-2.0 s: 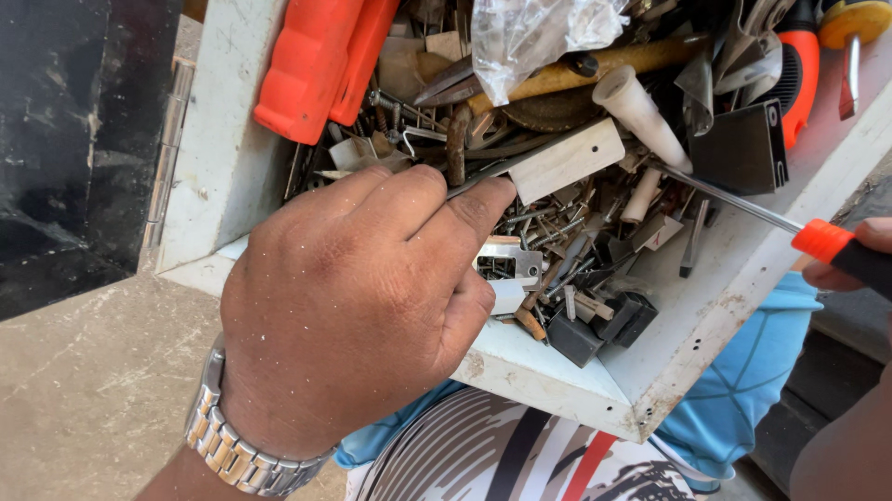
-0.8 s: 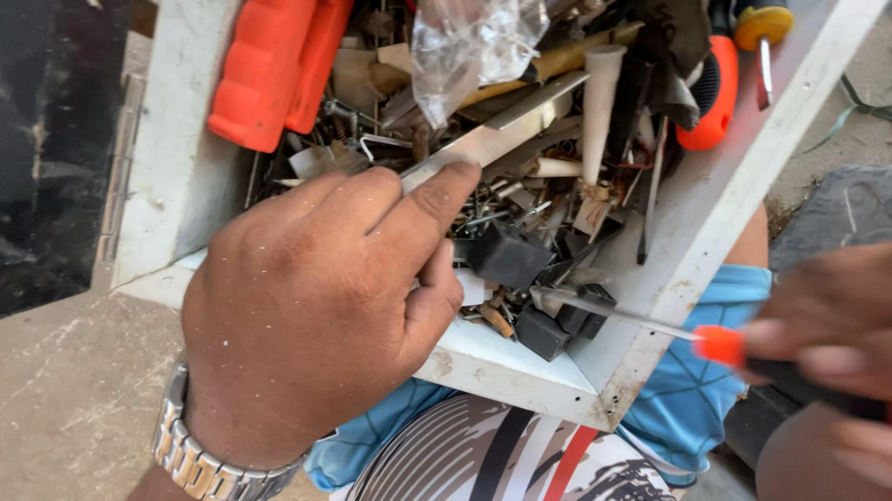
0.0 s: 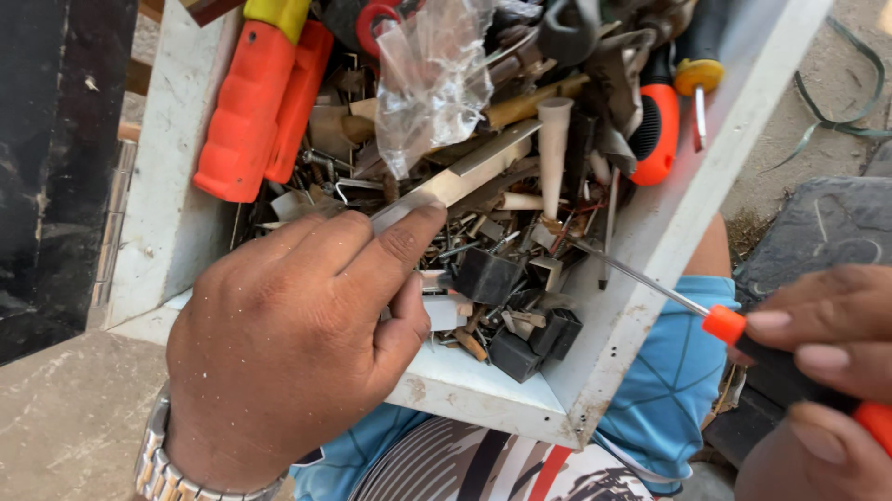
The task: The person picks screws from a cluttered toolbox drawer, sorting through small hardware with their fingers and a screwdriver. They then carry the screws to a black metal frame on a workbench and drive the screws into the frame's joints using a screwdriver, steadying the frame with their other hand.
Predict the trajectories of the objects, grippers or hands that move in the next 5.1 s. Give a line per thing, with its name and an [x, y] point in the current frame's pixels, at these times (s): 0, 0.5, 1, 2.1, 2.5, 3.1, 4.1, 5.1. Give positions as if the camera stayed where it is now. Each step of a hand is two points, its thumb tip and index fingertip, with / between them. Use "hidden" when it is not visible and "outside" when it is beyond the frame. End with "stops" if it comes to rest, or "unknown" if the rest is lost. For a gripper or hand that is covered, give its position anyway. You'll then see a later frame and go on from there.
orange and black screwdriver: [732, 328] [712, 307] [703, 315] [661, 331] [656, 283] [744, 207] outside outside
aluminium angle strip: [453, 181] [431, 185] stops
white plastic nozzle: [553, 153] [553, 149] [570, 188] [537, 251] [499, 278] stops
left hand: [405, 288]/[428, 208] [520, 253]/[517, 244] [546, 248]/[537, 251] [463, 293]/[446, 272] [455, 302]/[425, 292] [433, 283]/[414, 258] unknown
right hand: [785, 417]/[823, 353] [722, 341]/[769, 306] [712, 344]/[759, 311] [668, 372]/[704, 337] [676, 330]/[710, 288] [725, 231]/[770, 177] outside outside

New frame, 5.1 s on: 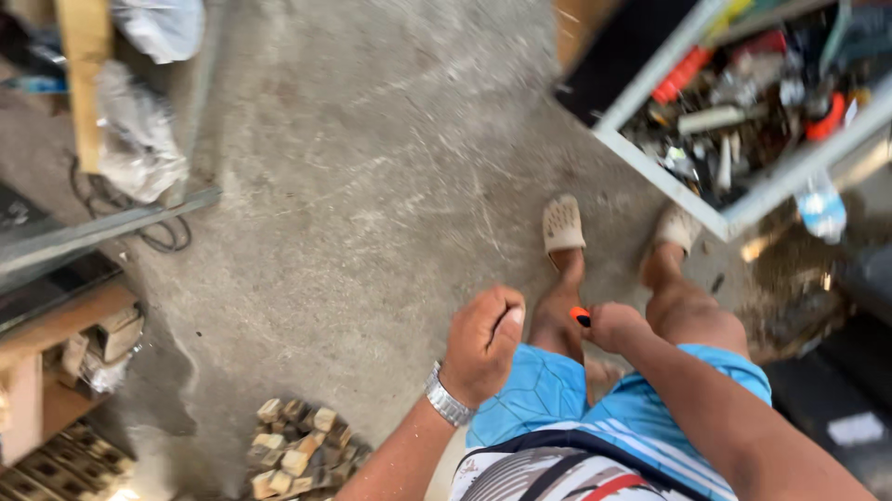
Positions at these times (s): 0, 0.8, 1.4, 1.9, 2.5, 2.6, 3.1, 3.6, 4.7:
orange and black screwdriver: [581, 316] [295, 246] outside outside outside outside outside outside outside
left hand: [517, 313]/[519, 314] [196, 371]/[197, 372] [125, 456]/[132, 450] outside outside outside outside outside outside
right hand: [575, 329]/[584, 316] [299, 275]/[296, 253] outside unknown

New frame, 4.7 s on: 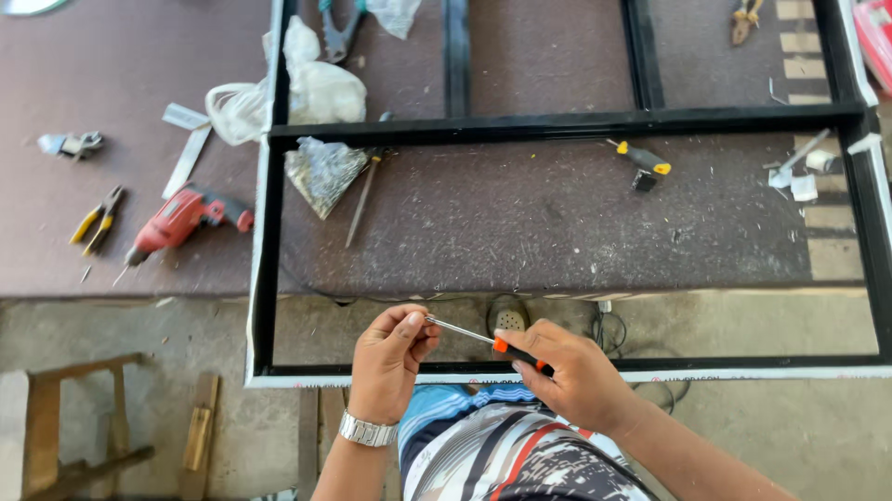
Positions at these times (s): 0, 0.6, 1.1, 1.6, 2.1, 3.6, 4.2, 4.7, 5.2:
orange and black screwdriver: [500, 345] [549, 338] [677, 281] [681, 223] [668, 191] [666, 185] [666, 186] [665, 186] [658, 194]
small silver screw: [426, 317] [526, 270] [699, 201] [667, 165] [659, 139] [652, 132] [653, 133] [652, 133] [647, 140]
yellow and grey screwdriver: [641, 157] [641, 157] [641, 157] [627, 165] [600, 167] stops
small black profile offcut with label: [644, 181] [644, 181] [644, 181] [622, 185] [577, 179] stops
left hand: [415, 318]/[422, 313] [522, 257]/[526, 263] [696, 193]/[695, 195] [636, 188]/[640, 164] [642, 133]/[633, 119] [616, 103]/[603, 105] [607, 113]/[610, 115] unknown
right hand: [520, 371]/[501, 334] [552, 363]/[549, 343] [677, 299]/[670, 287] [679, 238]/[683, 228] [665, 206]/[673, 199] [664, 201]/[669, 191] [664, 201]/[671, 193] [662, 200]/[672, 190] [654, 214]/[673, 206]

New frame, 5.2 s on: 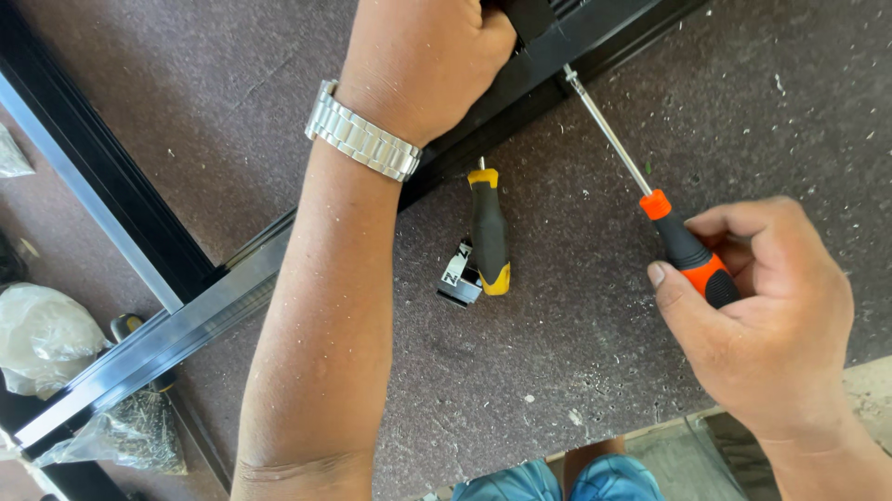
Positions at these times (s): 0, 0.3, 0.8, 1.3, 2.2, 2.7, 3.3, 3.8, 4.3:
orange and black screwdriver: [655, 206] [653, 205] [652, 205] [661, 213] [669, 207] [673, 209] [704, 231] [754, 257] [719, 255]
small silver screw: [569, 71] [573, 74] [575, 76] [583, 79] [582, 75] [605, 80] [651, 116] [705, 139] [665, 141]
left hand: [490, 13]/[486, 14] [494, 4]/outside outside [500, 3]/outside outside outside outside outside outside
right hand: [663, 268]/[704, 232] [659, 263]/[692, 228] [655, 258]/[685, 224] [661, 288]/[705, 246] [669, 265]/[700, 213] [673, 266]/[706, 210] [700, 274]/[740, 230] [744, 298]/[772, 250] [714, 299]/[752, 251]

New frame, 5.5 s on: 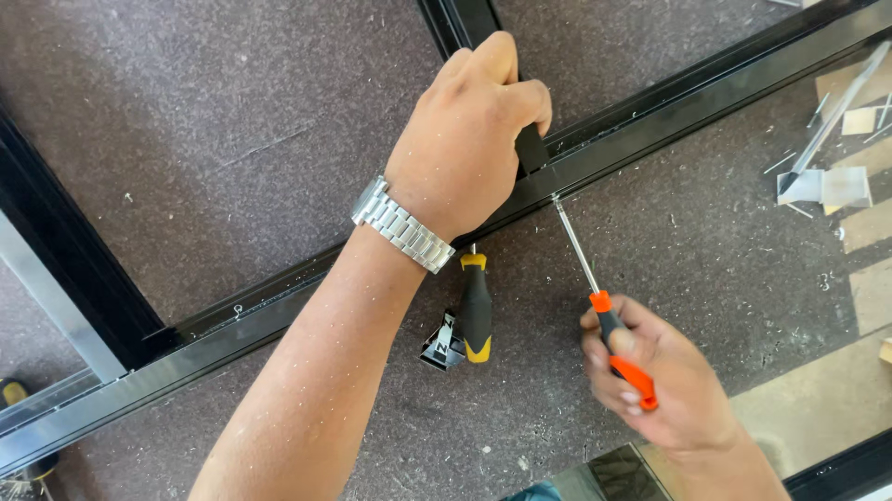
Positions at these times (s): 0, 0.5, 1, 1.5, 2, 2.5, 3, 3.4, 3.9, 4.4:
orange and black screwdriver: [601, 302] [604, 300] [603, 297] [619, 291] [610, 291] [601, 299] stops
left hand: [508, 118]/[528, 128] [512, 119]/[530, 127] [510, 118]/[532, 126] [508, 121]/[527, 130] [508, 122]/[526, 130] [510, 116]/[528, 128] [510, 125]/[525, 130] [507, 126]/[526, 131] [495, 136]/[525, 135] [502, 129]/[524, 129]
right hand: [598, 331]/[583, 314] [615, 325]/[609, 292] [610, 328]/[611, 311] [618, 325]/[629, 295] [614, 327]/[619, 300] [603, 324]/[604, 303] [595, 337]/[599, 309] [623, 332]/[591, 314] [601, 339]/[598, 317] [613, 334]/[607, 301]

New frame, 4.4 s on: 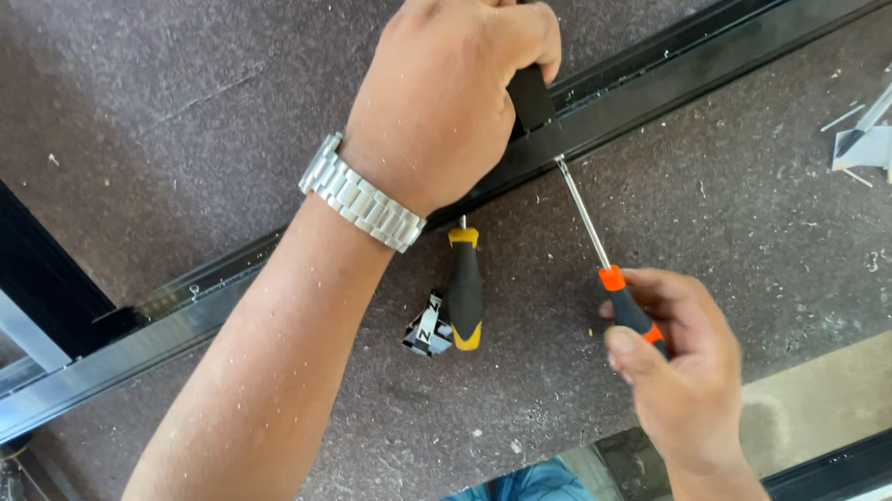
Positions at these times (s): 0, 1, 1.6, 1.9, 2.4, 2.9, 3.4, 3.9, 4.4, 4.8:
orange and black screwdriver: [612, 278] [600, 257] [614, 253] [636, 240] [605, 240] [614, 253] [624, 253] [637, 242] [625, 229] [624, 228]
small silver screw: [560, 160] [556, 139] [562, 127] [563, 121] [558, 115] [564, 119] hidden hidden hidden [544, 117]
right hand: [625, 317]/[620, 279] [592, 287]/[610, 278] [596, 268]/[578, 257] [642, 249]/[594, 248] [600, 244]/[594, 247] [610, 254]/[605, 261] [590, 244]/[622, 243] [609, 254]/[634, 253] [601, 241]/[627, 240] [600, 234]/[623, 237]

